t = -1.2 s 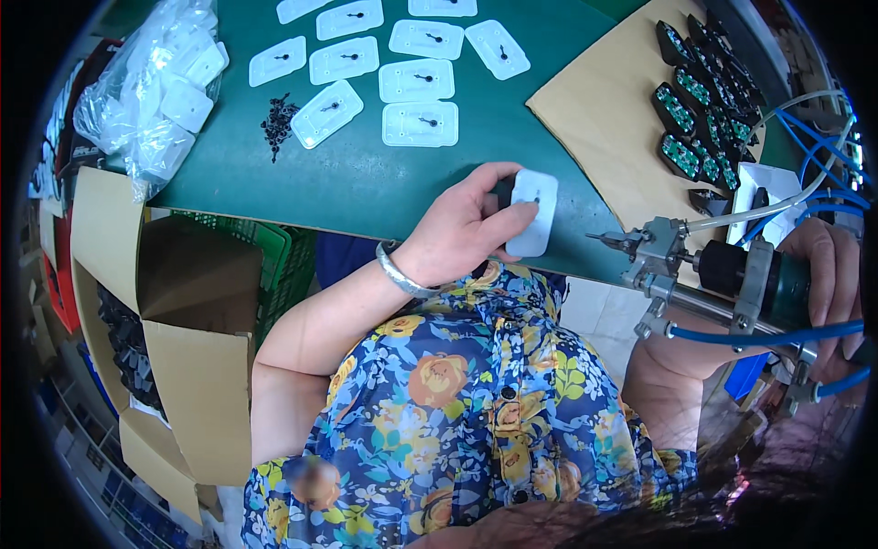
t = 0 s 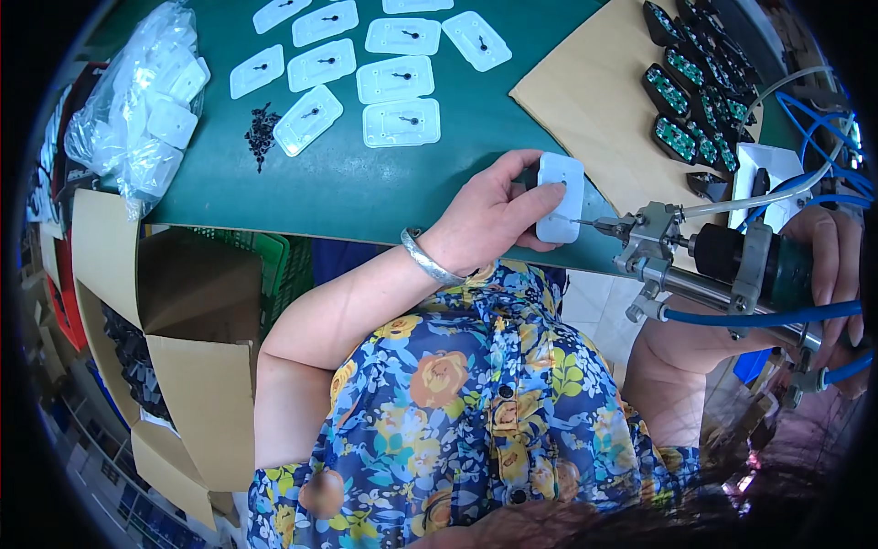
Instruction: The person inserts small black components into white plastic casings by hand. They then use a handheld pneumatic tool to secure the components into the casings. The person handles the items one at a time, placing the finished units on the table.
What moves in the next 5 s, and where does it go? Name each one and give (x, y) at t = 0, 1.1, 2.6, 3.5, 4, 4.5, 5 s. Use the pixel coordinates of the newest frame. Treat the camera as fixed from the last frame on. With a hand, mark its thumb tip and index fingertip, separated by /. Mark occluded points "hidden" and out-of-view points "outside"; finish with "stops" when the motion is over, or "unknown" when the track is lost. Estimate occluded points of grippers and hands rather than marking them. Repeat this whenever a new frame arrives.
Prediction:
black casing with white cover: (558, 198) (554, 209) (551, 189) (574, 195) (519, 106) (246, 304) (164, 421)
pneumatic screwdriver: (744, 264) (745, 276) (754, 246) (735, 259) (766, 256) hidden hidden
left hand: (556, 189)/(556, 166) (555, 203)/(548, 179) (548, 183)/(544, 153) (579, 196)/(567, 166) (517, 106)/(508, 68) (240, 312)/(218, 276) (168, 426)/(168, 420)

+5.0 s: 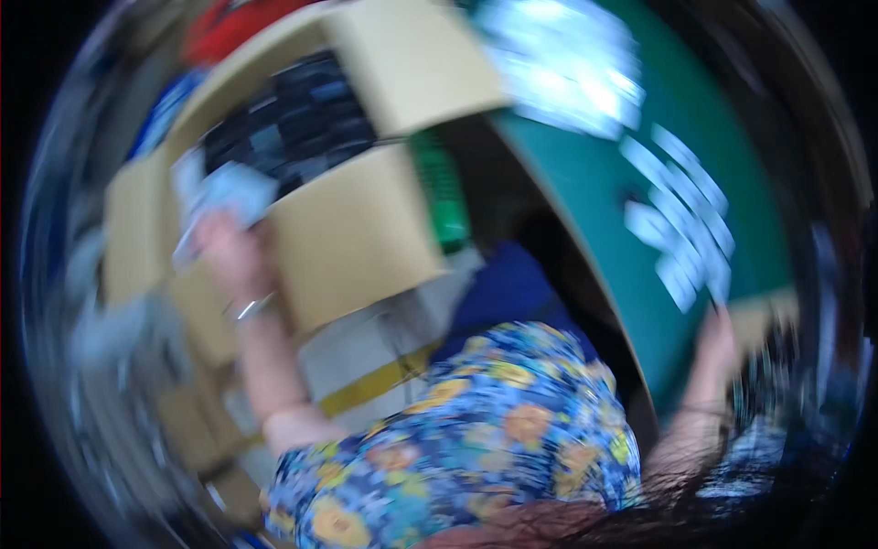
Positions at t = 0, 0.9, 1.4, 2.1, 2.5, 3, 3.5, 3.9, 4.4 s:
black casing with white cover: (236, 196) (612, 291) (576, 160) (625, 162) stops
black casing with green circuit board: (751, 387) (751, 387) (751, 387) (748, 394) (730, 372) (684, 368) (715, 309) (704, 316) (707, 317)
white plastic cover: (678, 283) (678, 283) (678, 283) (678, 283) (678, 283) (678, 283) (680, 319) hidden hidden
left hand: (236, 204)/(240, 200) (611, 285)/(621, 256) (581, 156)/(575, 133) (716, 381)/(742, 371) (689, 366)/(710, 349) (649, 340)/(652, 354) (657, 319)/(688, 284) (647, 319)/(684, 304) (648, 317)/(686, 311)
right hand: (709, 308)/(711, 306) (663, 363)/(669, 365) (653, 382)/(662, 385) (726, 494)/(720, 480) (692, 434)/(713, 428) (653, 382)/(696, 338) (659, 336)/(698, 304) (655, 352)/(698, 323) (656, 348)/(693, 321)

